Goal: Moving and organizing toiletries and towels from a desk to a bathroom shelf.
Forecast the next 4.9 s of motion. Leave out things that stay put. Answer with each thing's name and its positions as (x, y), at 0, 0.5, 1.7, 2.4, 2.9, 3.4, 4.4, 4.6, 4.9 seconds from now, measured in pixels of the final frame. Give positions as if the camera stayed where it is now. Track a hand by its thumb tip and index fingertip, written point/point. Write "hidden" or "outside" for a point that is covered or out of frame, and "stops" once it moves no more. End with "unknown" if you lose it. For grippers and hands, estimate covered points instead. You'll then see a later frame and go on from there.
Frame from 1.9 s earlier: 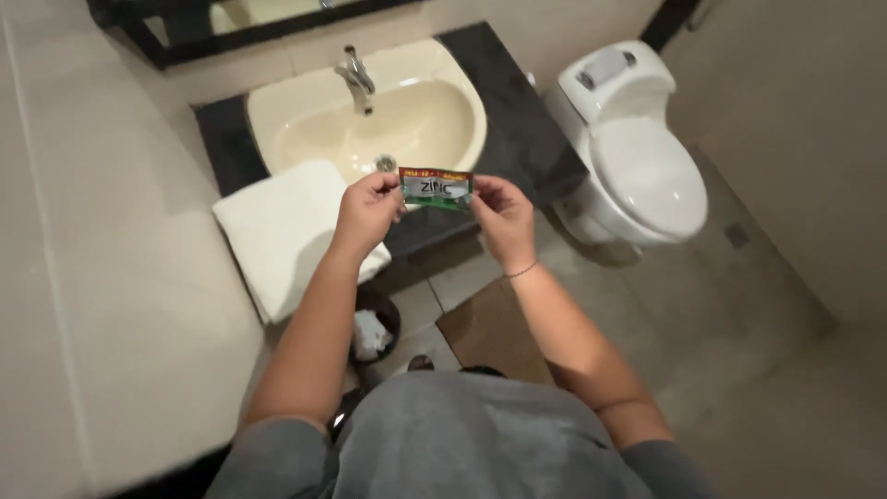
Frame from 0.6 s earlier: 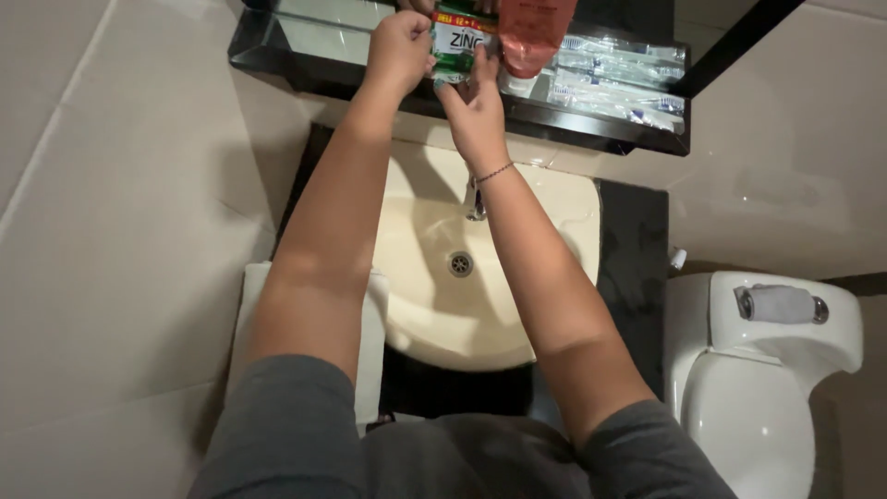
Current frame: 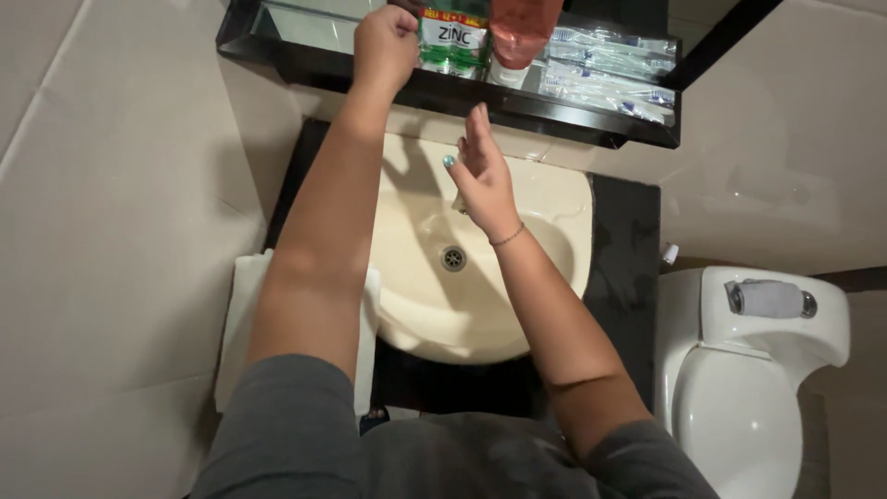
left hand: (410, 33)/(412, 26) (397, 34)/(395, 19) (253, 463)/(226, 413) outside outside outside outside outside outside
right hand: (454, 163)/(476, 110) (485, 183)/(513, 131) (365, 405)/(350, 343) outside outside outside outside outside outside

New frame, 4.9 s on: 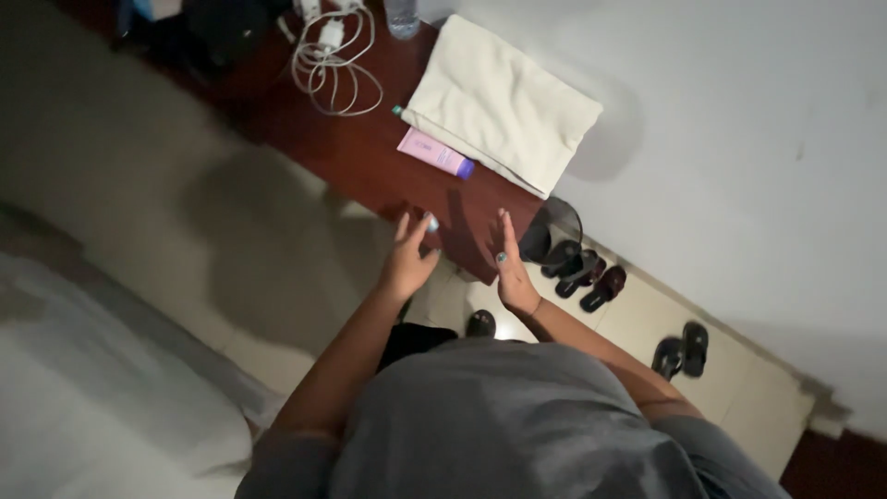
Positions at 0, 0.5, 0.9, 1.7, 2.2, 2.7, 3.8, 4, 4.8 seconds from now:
small blue and white tube: (431, 223) (438, 226) (536, 304) outside outside outside outside outside outside
left hand: (438, 250)/(428, 210) (435, 234)/(443, 222) (525, 302)/(547, 294) outside outside outside outside outside outside
right hand: (500, 254)/(506, 214) (465, 248)/(487, 220) (518, 320)/(545, 307) outside outside outside outside outside outside

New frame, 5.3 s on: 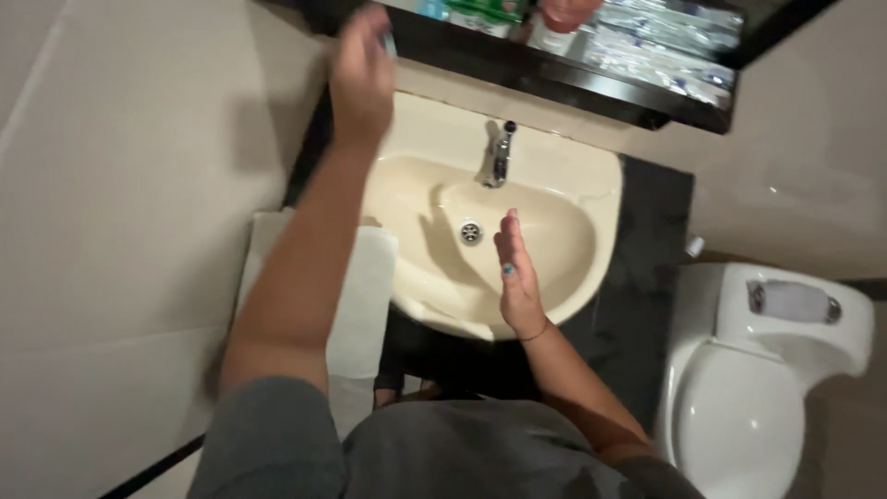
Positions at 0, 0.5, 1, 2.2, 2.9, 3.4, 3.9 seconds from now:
left hand: (385, 48)/(380, 30) (319, 339)/(314, 299) outside outside outside outside outside
right hand: (508, 262)/(514, 216) (422, 297)/(416, 240) (238, 491)/(203, 437) outside outside outside outside

